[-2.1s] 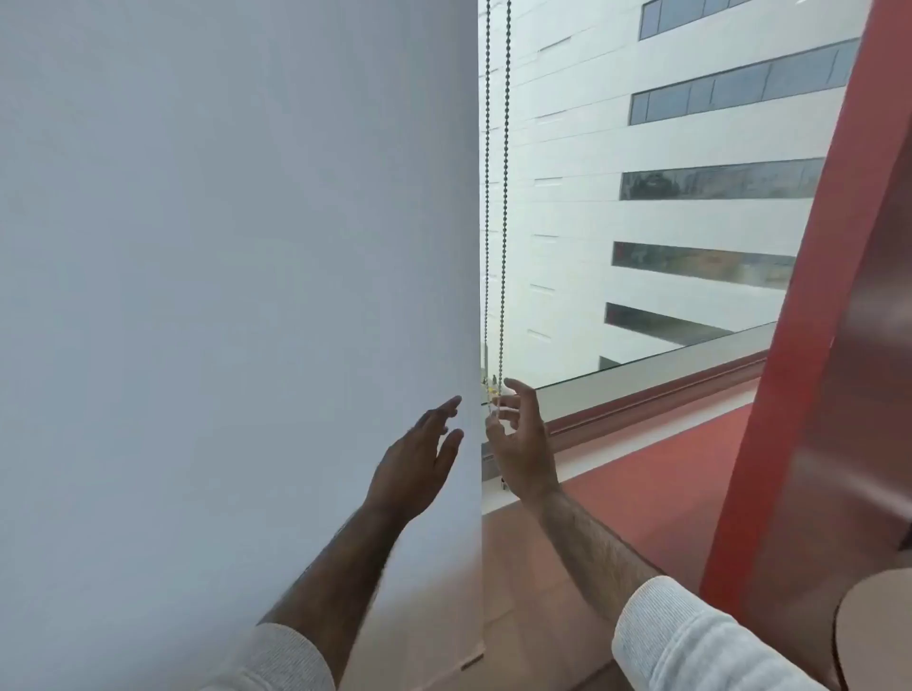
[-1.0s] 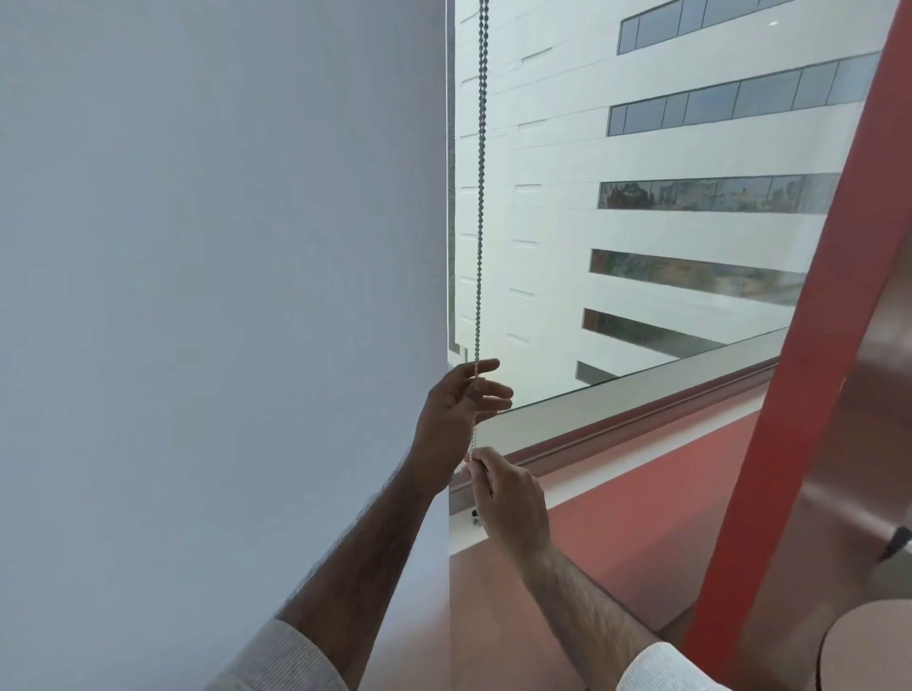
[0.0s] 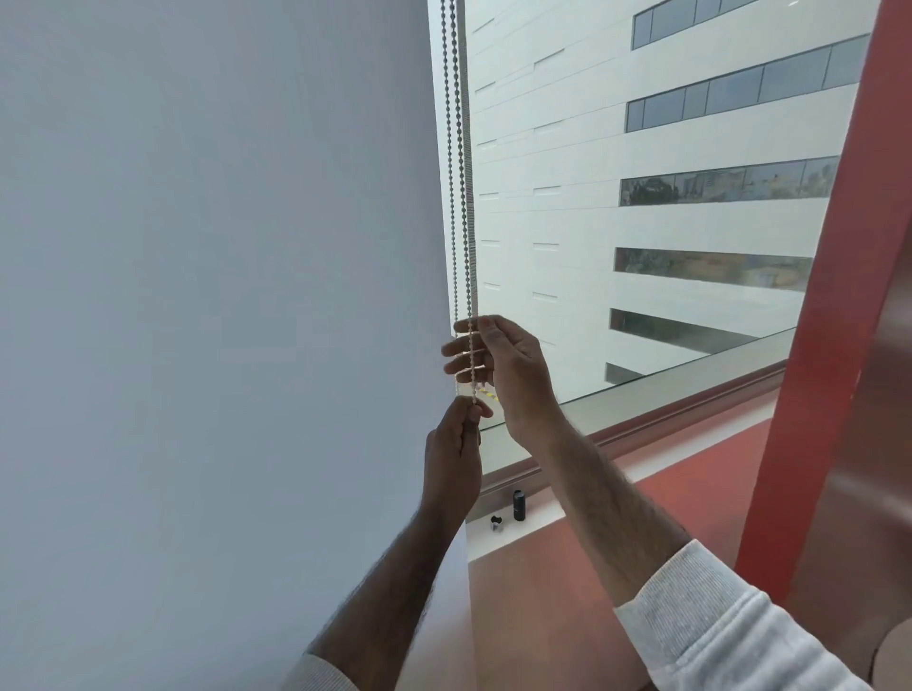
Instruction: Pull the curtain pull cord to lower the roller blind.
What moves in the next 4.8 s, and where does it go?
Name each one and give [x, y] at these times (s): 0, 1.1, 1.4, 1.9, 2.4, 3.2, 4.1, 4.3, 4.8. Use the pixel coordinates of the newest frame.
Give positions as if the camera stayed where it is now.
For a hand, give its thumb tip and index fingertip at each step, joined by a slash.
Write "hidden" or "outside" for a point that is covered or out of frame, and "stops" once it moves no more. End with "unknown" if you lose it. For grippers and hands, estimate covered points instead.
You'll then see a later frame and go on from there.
beaded pull cord loop: [469, 256] [467, 243] [455, 226] [478, 219] [486, 225] [447, 204] [484, 222] [477, 228] [464, 215]
grey roller blind: [225, 342] [212, 350] [208, 329] [204, 326] [202, 323] [194, 299] [202, 324] [214, 317] [217, 299]
left hand: [467, 411]/[488, 422] [468, 320]/[494, 312] [453, 320]/[476, 331] [472, 397]/[492, 411] [450, 359]/[476, 352] [447, 310]/[473, 320] [471, 378]/[504, 408] [451, 331]/[477, 322] [461, 288]/[488, 292]
right hand: [483, 322]/[458, 332] [473, 416]/[470, 438] [487, 375]/[466, 388] [469, 279]/[444, 284] [487, 330]/[472, 348] [507, 332]/[473, 360] [486, 300]/[472, 322] [482, 351]/[467, 369] [468, 380]/[458, 401]

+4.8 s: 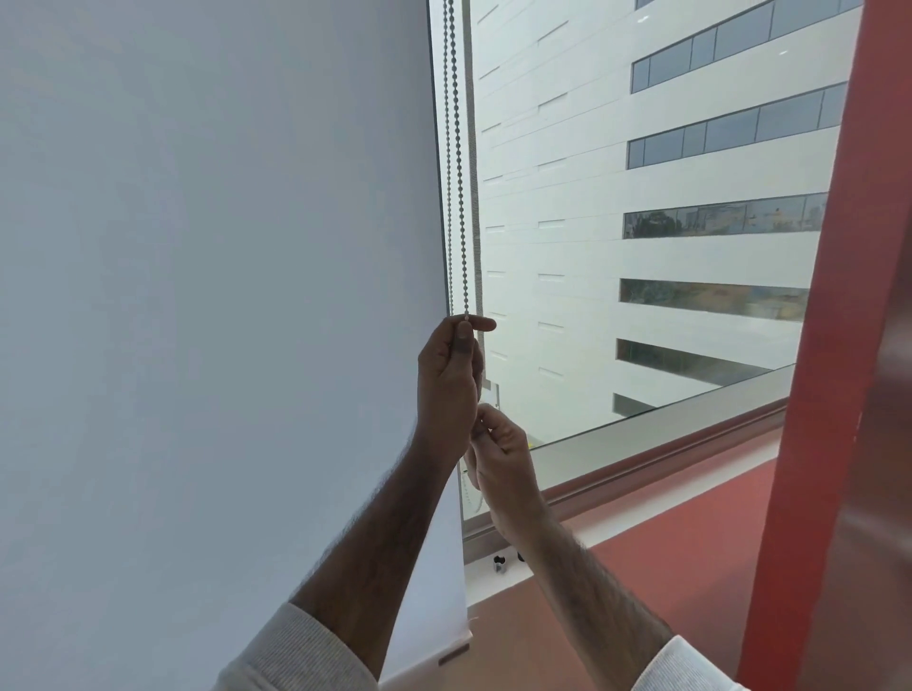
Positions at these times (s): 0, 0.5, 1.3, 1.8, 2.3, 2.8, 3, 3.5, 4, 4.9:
beaded pull cord loop: [465, 256] [461, 245] [483, 267] [477, 279] [451, 255] [462, 256] [472, 263] [476, 267] [450, 250] [476, 262]
grey roller blind: [224, 339] [211, 333] [212, 337] [233, 339] [231, 326] [232, 316] [231, 317] [233, 303] [227, 296] [211, 290]
left hand: [460, 327]/[487, 331] [457, 370]/[481, 382] [487, 456]/[495, 480] [479, 366]/[501, 357] [448, 343]/[473, 354] [466, 408]/[492, 421] [479, 414]/[496, 437] [468, 336]/[496, 324] [451, 345]/[475, 346] [428, 391]/[448, 382]
right hand: [467, 417]/[458, 437] [499, 286]/[467, 301] [487, 374]/[475, 396] [480, 437]/[472, 453] [477, 406]/[463, 418] [466, 324]/[442, 332] [473, 328]/[460, 342] [481, 412]/[469, 429] [487, 385]/[467, 396] [480, 385]/[462, 402]

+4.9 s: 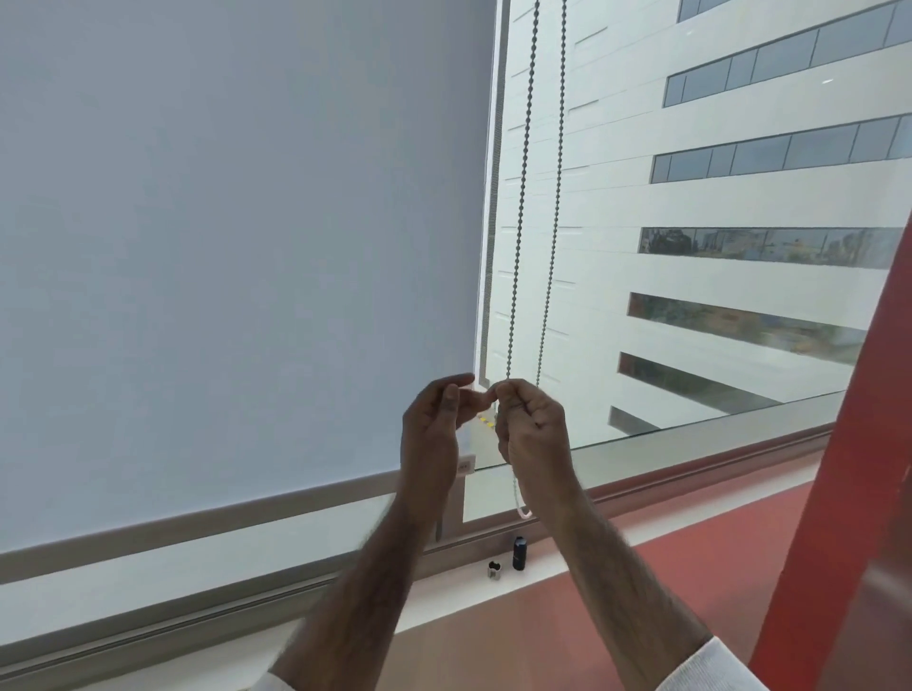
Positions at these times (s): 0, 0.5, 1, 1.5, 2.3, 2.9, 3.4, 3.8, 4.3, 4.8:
beaded pull cord loop: [516, 264] [504, 257] [500, 254] [503, 251] [541, 244] [506, 259] [524, 281] [539, 272] [521, 259] [510, 270]
grey roller blind: [242, 264] [251, 230] [230, 211] [232, 193] [247, 140] [259, 158] [284, 155] [296, 132] [290, 105] [300, 90]
left hand: [450, 391]/[472, 383] [496, 349]/[524, 355] [486, 404]/[507, 422] [488, 431]/[505, 452] [528, 360]/[557, 346] [494, 384]/[518, 382] [509, 436]/[530, 452] [490, 366]/[513, 347] [516, 324]/[539, 307] [502, 407]/[527, 405]
right hand: [505, 390]/[486, 406] [482, 442]/[482, 468] [533, 328]/[504, 325] [499, 345]/[473, 355] [521, 434]/[515, 460] [565, 387]/[552, 372] [520, 348]/[496, 346] [531, 391]/[515, 406] [505, 443]/[494, 461] [541, 344]/[513, 348]

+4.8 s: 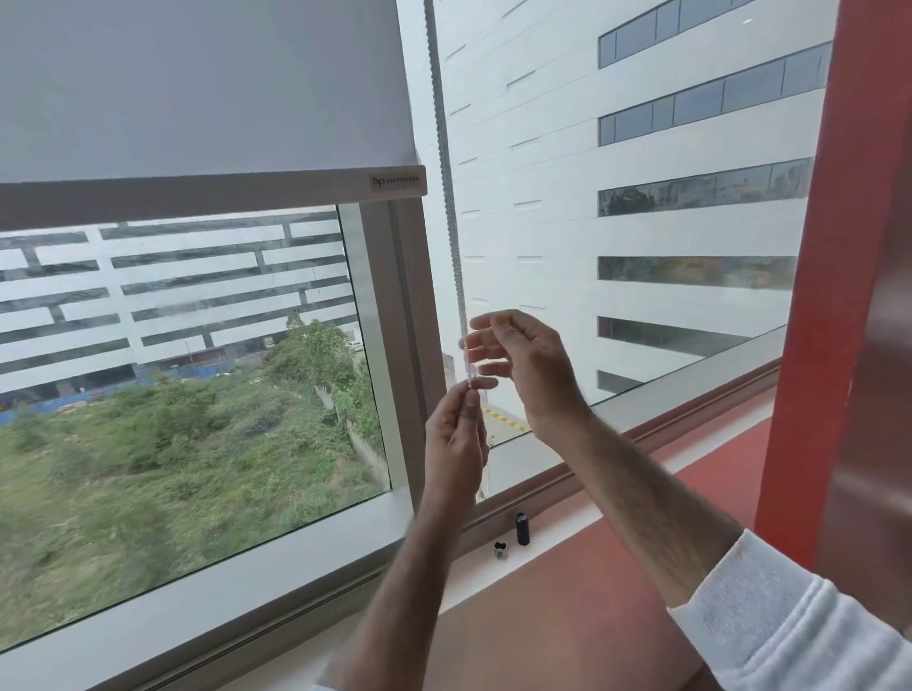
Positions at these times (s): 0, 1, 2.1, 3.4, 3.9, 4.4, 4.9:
beaded pull cord loop: [457, 256] [472, 245] [456, 246] [446, 237] [451, 234] [470, 231] [444, 226]
grey roller blind: [205, 107] [106, 49] [259, 3] hidden hidden hidden hidden
left hand: [473, 392]/[496, 386] [456, 351]/[478, 338] [475, 412]/[488, 426] [456, 346]/[478, 352] [473, 422]/[494, 432] [424, 379]/[450, 366] [453, 315]/[474, 295]
right hand: [499, 324]/[473, 333] [483, 389]/[470, 404] [460, 326]/[435, 338] [496, 417]/[475, 412] [462, 320]/[437, 323] [475, 347]/[459, 363] [471, 422]/[460, 429]

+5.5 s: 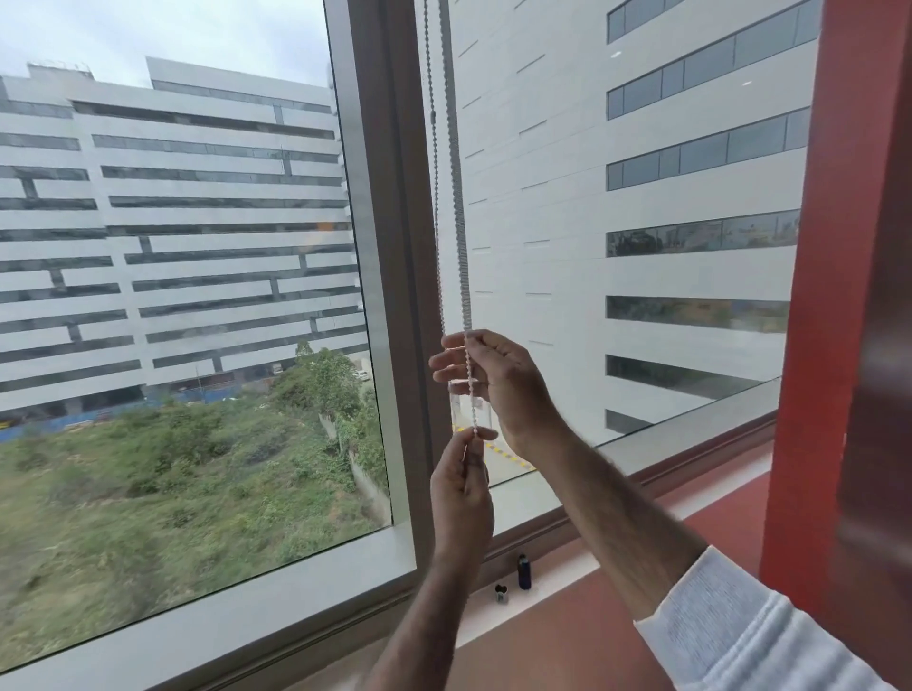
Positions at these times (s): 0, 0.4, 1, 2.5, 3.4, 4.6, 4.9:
left hand: [472, 441]/[494, 439] [474, 452]/[486, 472] [471, 348]/[501, 340] [465, 385]/[485, 374] [470, 452]/[490, 463] [466, 391]/[489, 403] [465, 432]/[484, 449]
right hand: [471, 348]/[443, 353] [462, 363]/[439, 379] [476, 442]/[478, 473] [473, 446]/[464, 464] [466, 364]/[443, 373] [462, 468]/[465, 492] [493, 393]/[470, 397]

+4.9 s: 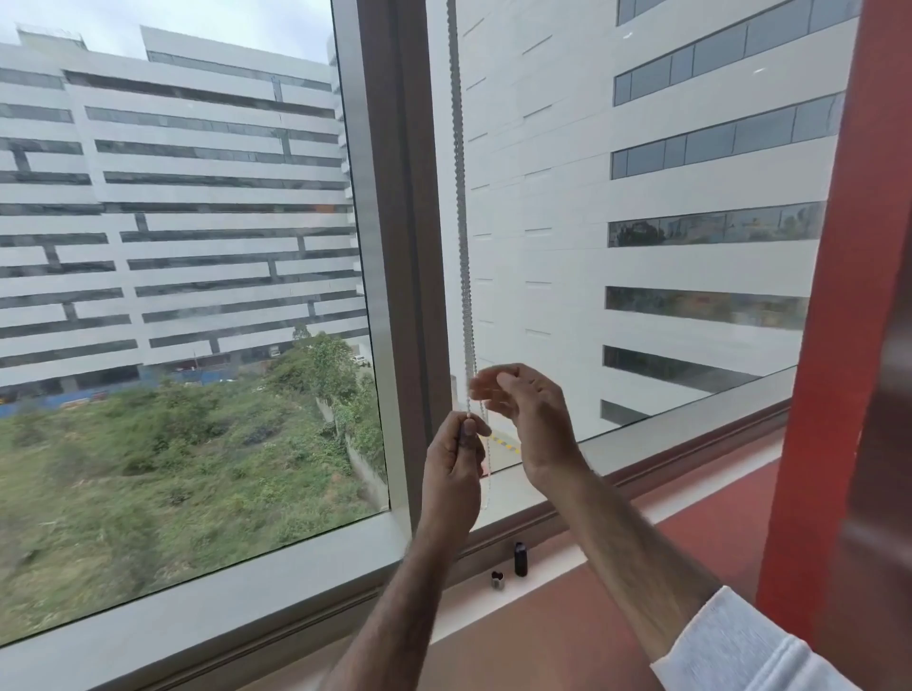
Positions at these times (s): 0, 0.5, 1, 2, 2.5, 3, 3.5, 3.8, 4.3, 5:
beaded pull cord loop: [465, 264] [466, 259] [495, 270] [446, 242] [464, 251] [479, 256] [454, 256] [451, 254] [459, 254] [480, 274]
left hand: [468, 420]/[487, 438] [475, 453]/[487, 475] [475, 364]/[502, 352] [461, 368]/[484, 379] [472, 420]/[489, 436] [467, 362]/[492, 347] [459, 367]/[482, 372] [454, 411]/[478, 418] [464, 444]/[488, 456] [482, 410]/[504, 395]
right hand: [498, 380]/[473, 383] [467, 365]/[449, 378] [495, 423]/[482, 446] [535, 322]/[503, 337] [467, 341]/[441, 352] [485, 419]/[471, 434] [465, 432]/[460, 460] [510, 351]/[482, 348] [464, 375]/[443, 389] [491, 464]/[482, 479]

